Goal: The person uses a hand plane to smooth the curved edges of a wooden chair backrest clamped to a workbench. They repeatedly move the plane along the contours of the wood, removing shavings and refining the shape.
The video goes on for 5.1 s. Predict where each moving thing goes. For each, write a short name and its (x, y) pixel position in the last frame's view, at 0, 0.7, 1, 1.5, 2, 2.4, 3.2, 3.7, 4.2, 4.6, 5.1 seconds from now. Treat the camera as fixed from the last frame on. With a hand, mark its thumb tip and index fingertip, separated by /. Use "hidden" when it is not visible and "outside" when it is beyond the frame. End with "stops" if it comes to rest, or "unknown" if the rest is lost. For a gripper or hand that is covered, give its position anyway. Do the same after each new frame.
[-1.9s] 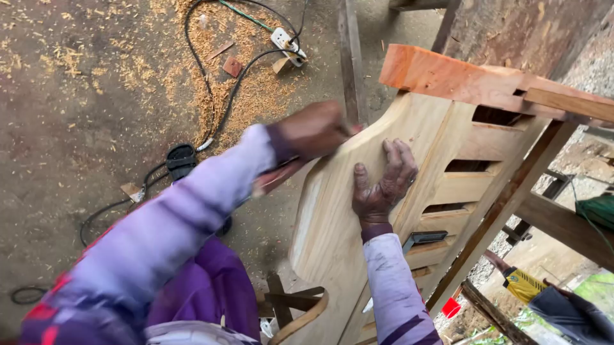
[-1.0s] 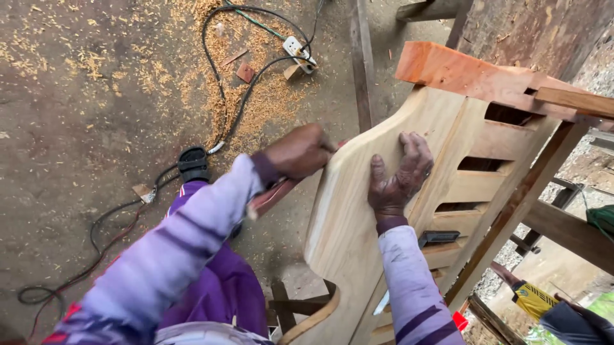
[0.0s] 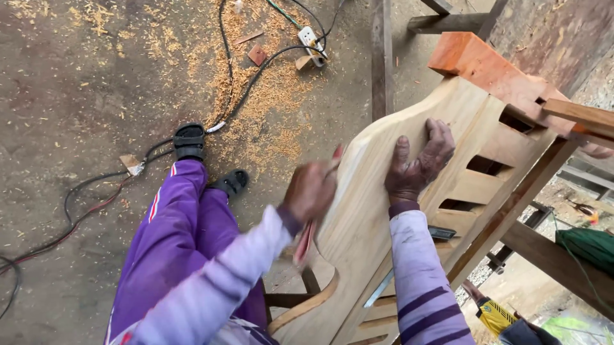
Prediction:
red sandpaper-wrapped sanding stick: (319, 204) (317, 208) (309, 224) (335, 190) (309, 216) (327, 193) (346, 175) (348, 176) (350, 166) (344, 184) (360, 140)
left hand: (331, 171)/(342, 165) (334, 172)/(342, 173) (324, 192)/(338, 177) (345, 160)/(351, 143) (325, 182)/(333, 169) (339, 161)/(349, 145) (352, 168)/(353, 143) (355, 161)/(354, 138) (357, 157)/(359, 131) (349, 175)/(358, 148) (376, 134)/(382, 110)
right hand: (400, 137)/(429, 121) (401, 137)/(429, 122) (402, 136)/(429, 123) (402, 137)/(431, 124) (401, 137)/(429, 124) (401, 137)/(430, 124) (401, 137)/(429, 125) (400, 135)/(428, 125) (398, 135)/(426, 125) (399, 138)/(427, 126) (385, 158)/(415, 141)

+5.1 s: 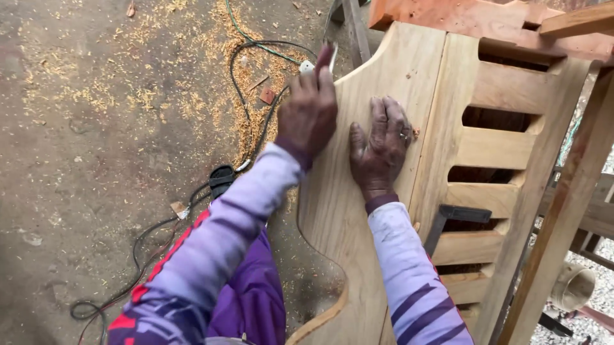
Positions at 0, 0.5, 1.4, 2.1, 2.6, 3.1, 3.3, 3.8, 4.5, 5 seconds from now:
red sandpaper-wrapped sanding stick: (311, 107) (308, 132) (298, 209) (304, 151) (290, 149) (305, 118) (308, 119) (310, 100) (327, 93) (299, 132)
left hand: (325, 98)/(322, 72) (328, 112)/(327, 89) (303, 197)/(299, 170) (312, 129)/(299, 89) (310, 130)/(308, 91) (323, 109)/(333, 72) (323, 111)/(335, 71) (332, 91)/(337, 56) (343, 79)/(361, 49) (310, 129)/(313, 97)
right hand: (352, 126)/(376, 99) (356, 126)/(378, 101) (330, 110)/(373, 88) (335, 91)/(372, 65) (343, 89)/(371, 64) (350, 93)/(373, 67) (351, 92)/(374, 66) (352, 92)/(375, 68) (339, 91)/(380, 67) (352, 90)/(381, 68)

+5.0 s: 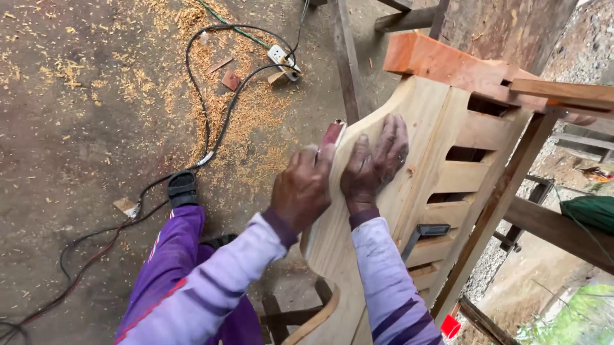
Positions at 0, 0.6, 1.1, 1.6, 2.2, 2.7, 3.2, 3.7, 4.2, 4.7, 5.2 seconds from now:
red sandpaper-wrapped sanding stick: (313, 177) (307, 220) (318, 175) (318, 202) (325, 172) (330, 182) (323, 188) (320, 171) (328, 170) (328, 183) (322, 150)
left hand: (323, 174)/(328, 142) (312, 206)/(311, 177) (331, 165)/(325, 136) (335, 182)/(320, 152) (357, 142)/(339, 105) (342, 155)/(348, 116) (338, 158)/(338, 121) (345, 138)/(333, 116) (357, 144)/(347, 112) (362, 146)/(344, 116) (345, 125)/(338, 132)
right hand: (364, 136)/(391, 116) (350, 136)/(390, 118) (349, 134)/(390, 117) (350, 134)/(390, 117) (361, 134)/(389, 117) (361, 134)/(392, 115) (363, 135)/(393, 117) (361, 133)/(390, 115) (357, 130)/(388, 114) (360, 134)/(389, 117) (363, 133)/(391, 114)

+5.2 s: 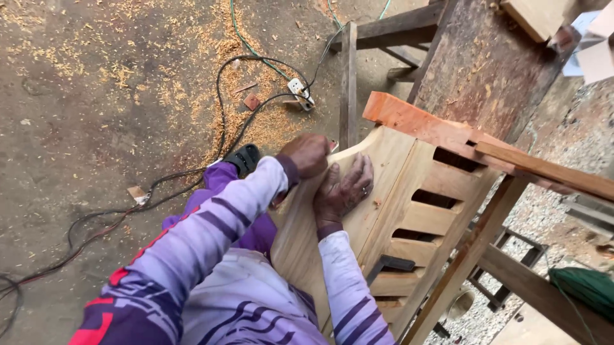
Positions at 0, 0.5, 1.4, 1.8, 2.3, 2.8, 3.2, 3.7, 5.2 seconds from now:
red sandpaper-wrapped sanding stick: (303, 172) (297, 197) (282, 214) (280, 206) (286, 212) (289, 201) (285, 218) (289, 201) (291, 208)
left hand: (325, 156)/(319, 160) (310, 171)/(314, 170) (295, 186)/(307, 175) (297, 180)/(306, 173) (295, 185)/(305, 172) (297, 177)/(302, 165) (290, 188)/(302, 168) (295, 180)/(291, 148) (293, 184)/(297, 167)

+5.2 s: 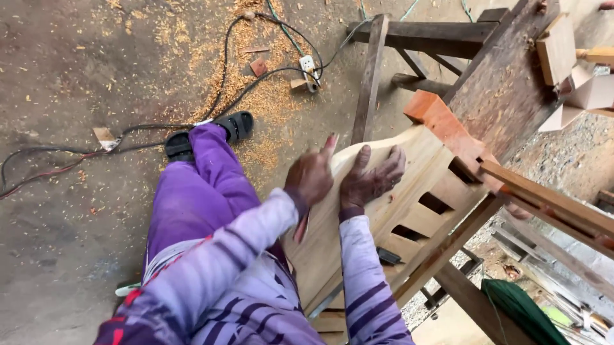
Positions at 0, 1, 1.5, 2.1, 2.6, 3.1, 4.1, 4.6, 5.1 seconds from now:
red sandpaper-wrapped sanding stick: (315, 188) (311, 177) (312, 184) (299, 198) (304, 206) (296, 207) (299, 205) (288, 228) (289, 200)
left hand: (323, 164)/(329, 148) (328, 158)/(339, 154) (333, 152)/(325, 158) (330, 163)/(330, 169) (313, 180)/(320, 155) (310, 178)/(317, 173) (308, 178)/(316, 172) (296, 200)/(308, 187) (309, 178)/(317, 173)
right hand: (365, 147)/(397, 147) (364, 150)/(396, 151) (364, 148)/(397, 149) (363, 148)/(397, 149) (332, 173)/(373, 163) (333, 168)/(374, 160) (339, 170)/(373, 163) (345, 172)/(372, 163) (346, 171)/(373, 164)

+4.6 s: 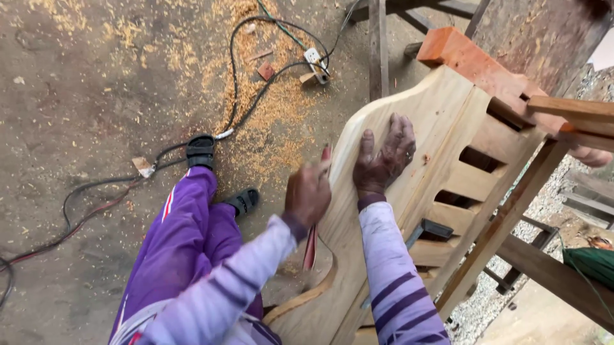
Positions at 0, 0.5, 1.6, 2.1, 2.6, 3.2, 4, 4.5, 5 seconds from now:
red sandpaper-wrapped sanding stick: (318, 207) (313, 178) (314, 206) (322, 193) (333, 185) (326, 191) (338, 148) (325, 175) (331, 150)
left hand: (319, 175)/(330, 159) (329, 150)/(337, 144) (324, 169)/(333, 158) (324, 166)/(327, 133) (336, 163)/(334, 127) (329, 172)/(326, 142) (347, 138)/(351, 115) (335, 163)/(342, 146) (339, 147)/(350, 129)
right hand: (366, 132)/(395, 115) (366, 131)/(396, 116) (366, 131)/(395, 116) (365, 172)/(394, 156) (364, 173)/(394, 157) stops

